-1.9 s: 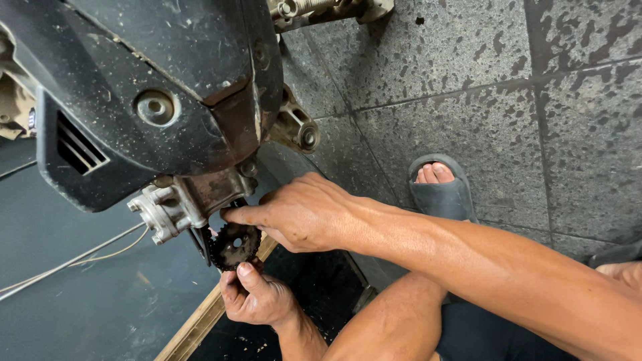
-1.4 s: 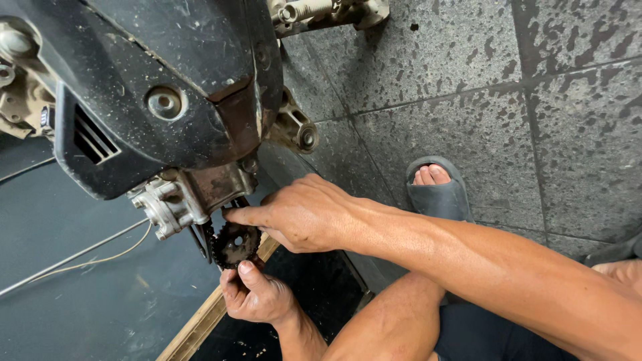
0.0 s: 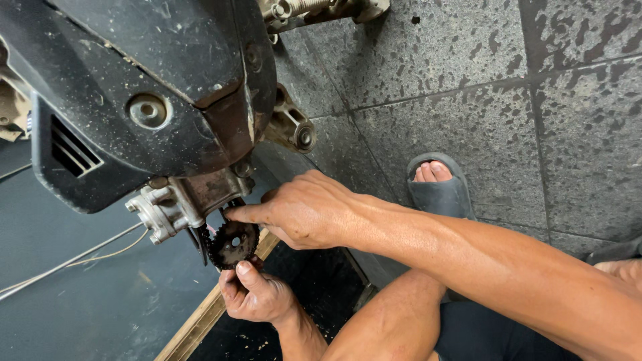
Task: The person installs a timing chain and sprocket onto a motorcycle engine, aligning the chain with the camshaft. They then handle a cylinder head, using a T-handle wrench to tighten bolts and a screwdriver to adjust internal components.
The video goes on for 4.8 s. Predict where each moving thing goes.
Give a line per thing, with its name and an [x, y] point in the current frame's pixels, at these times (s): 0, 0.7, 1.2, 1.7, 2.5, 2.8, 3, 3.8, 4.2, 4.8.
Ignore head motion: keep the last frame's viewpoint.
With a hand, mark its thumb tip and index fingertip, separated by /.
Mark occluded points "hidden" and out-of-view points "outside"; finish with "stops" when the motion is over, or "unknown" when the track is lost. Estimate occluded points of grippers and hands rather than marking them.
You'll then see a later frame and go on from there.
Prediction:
left hand: [241, 264]/[240, 260] [240, 264]/[239, 260] [240, 263]/[239, 257] [239, 264]/[237, 260] [240, 264]/[239, 263] [245, 259]/[241, 253] [252, 250]/[241, 242] [259, 238]/[251, 233] stops
right hand: [273, 223]/[231, 213] [276, 223]/[232, 211] [280, 223]/[235, 213] [276, 223]/[233, 213] [246, 230]/[228, 216] [242, 230]/[238, 223] [238, 229]/[239, 223] [237, 230]/[237, 224] [238, 231]/[238, 223] [246, 233]/[240, 224]

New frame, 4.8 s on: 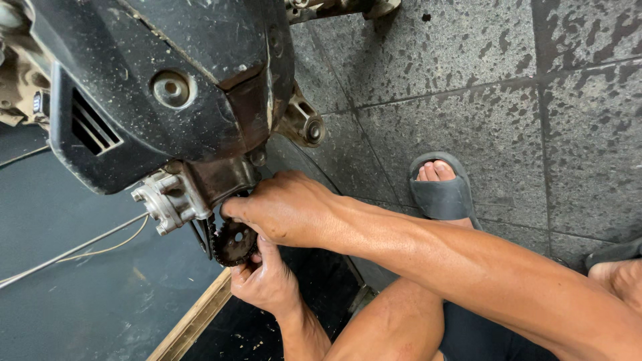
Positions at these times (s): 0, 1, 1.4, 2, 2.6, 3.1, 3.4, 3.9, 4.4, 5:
left hand: [264, 230]/[256, 230] [229, 259]/[225, 256] [235, 259]/[229, 256] [246, 253]/[249, 255] [243, 254]/[243, 255] [243, 253]/[243, 254] [244, 253]/[246, 253] stops
right hand: [252, 226]/[246, 216] [253, 220]/[246, 217] [252, 222]/[233, 214] [267, 220]/[231, 213] [267, 213]/[231, 210] [267, 213]/[232, 211] [266, 216]/[231, 211] [267, 214]/[231, 211] [268, 214]/[232, 210] [245, 221]/[239, 211]

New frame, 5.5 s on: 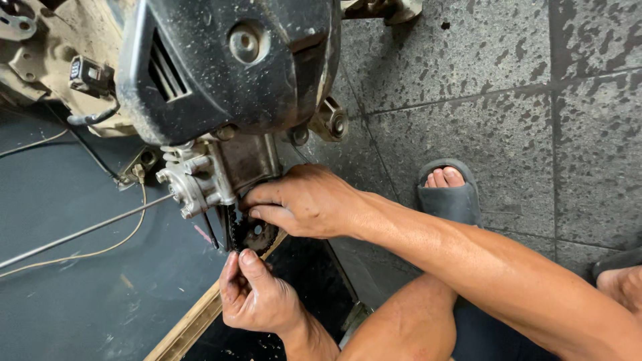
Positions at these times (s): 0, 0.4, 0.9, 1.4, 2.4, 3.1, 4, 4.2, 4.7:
dark timing sprocket: [257, 233] [256, 233] [256, 233] [255, 233] [255, 232] [251, 237] [249, 236] [257, 230] [256, 278]
black timing chain: [234, 227] [238, 225] [239, 224] [238, 224] [240, 225] [238, 228] [248, 210] [257, 199] hidden
left hand: [246, 252]/[239, 252] [246, 252]/[241, 250] [245, 251]/[242, 250] [246, 249]/[238, 247] [245, 251]/[240, 250] [263, 247]/[261, 246] [285, 232]/[274, 229] [272, 250]/[274, 234] [307, 346]/[341, 298]
right hand: [256, 215]/[250, 207] [257, 212]/[252, 205] [257, 213]/[252, 204] [257, 213]/[250, 204] [259, 210]/[254, 204] [263, 215]/[255, 208] [285, 221]/[264, 192] [327, 214]/[321, 194] unknown

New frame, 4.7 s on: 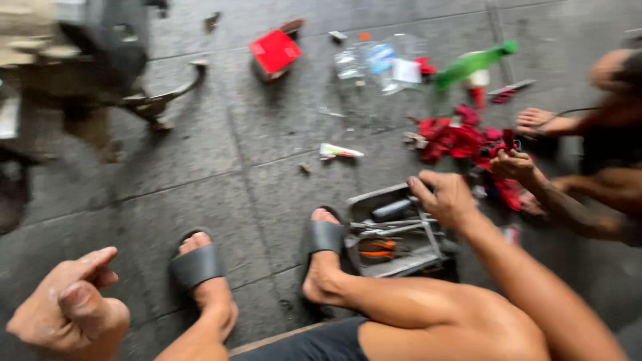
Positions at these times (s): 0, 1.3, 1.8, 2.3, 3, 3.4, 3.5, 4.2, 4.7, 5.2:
metal cylinder head: hidden [617, 167] [617, 167] [617, 167] [520, 202] [433, 215] [406, 215] [345, 229] [354, 219] [351, 212]
left hand: [76, 273]/[110, 258] [245, 236]/[237, 242] unknown
right hand: [411, 181]/[423, 191] [380, 290]/[375, 300] [447, 241]/[430, 249] [557, 232]/[531, 225] [600, 206]/[573, 182] [509, 290]/[524, 220] [496, 282]/[492, 208] [400, 198]/[399, 162] [413, 169]/[401, 148] [423, 201]/[404, 181]

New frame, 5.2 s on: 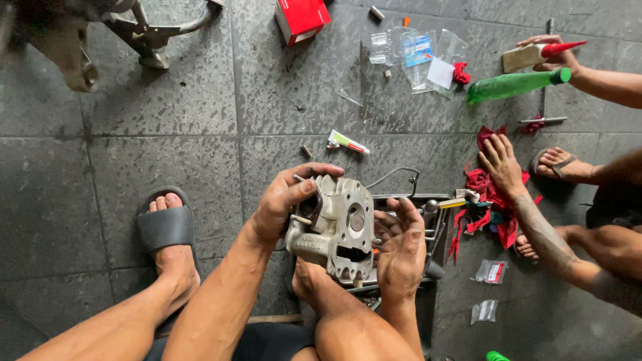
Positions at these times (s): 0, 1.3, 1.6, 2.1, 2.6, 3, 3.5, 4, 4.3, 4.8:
metal cylinder head: [334, 229] [324, 237] [324, 240] [348, 228] [368, 233] [367, 222] [348, 220] [338, 217] [333, 218] [332, 219]
left hand: [314, 186]/[338, 173] [294, 191]/[329, 181] [291, 193]/[331, 185] [351, 211]/[354, 181] [352, 208]/[369, 179] [359, 228]/[362, 168] [353, 185]/[347, 163] [327, 187]/[337, 183] [328, 188]/[336, 187] [325, 190]/[332, 190]
right hand: [420, 233]/[405, 201] [381, 242]/[386, 224] [374, 250]/[380, 234] [405, 221]/[357, 198] [416, 213]/[372, 189] [455, 217]/[403, 188] [395, 211]/[347, 199] [383, 216]/[343, 204] [380, 214]/[340, 205] [377, 214]/[337, 206]

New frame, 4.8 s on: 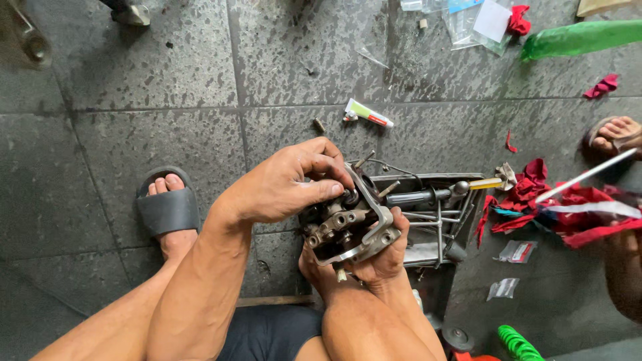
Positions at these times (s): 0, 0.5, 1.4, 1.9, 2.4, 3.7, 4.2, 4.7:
metal cylinder head: [346, 220] [346, 219] [347, 209] [379, 209] [380, 203] [367, 180] [337, 157] [342, 118]
left hand: [338, 190]/[347, 187] [340, 195]/[347, 188] [327, 157]/[341, 151] [373, 171]/[381, 184] [384, 185]/[385, 182] [350, 132]/[371, 150] [304, 111]/[344, 120] [303, 98]/[339, 88]
right hand: [399, 207]/[352, 194] [397, 206]/[349, 193] [401, 198]/[356, 187] [524, 179]/[462, 152] outside/[607, 128] [402, 150]/[356, 149] [401, 177]/[368, 177] [313, 230]/[290, 215]

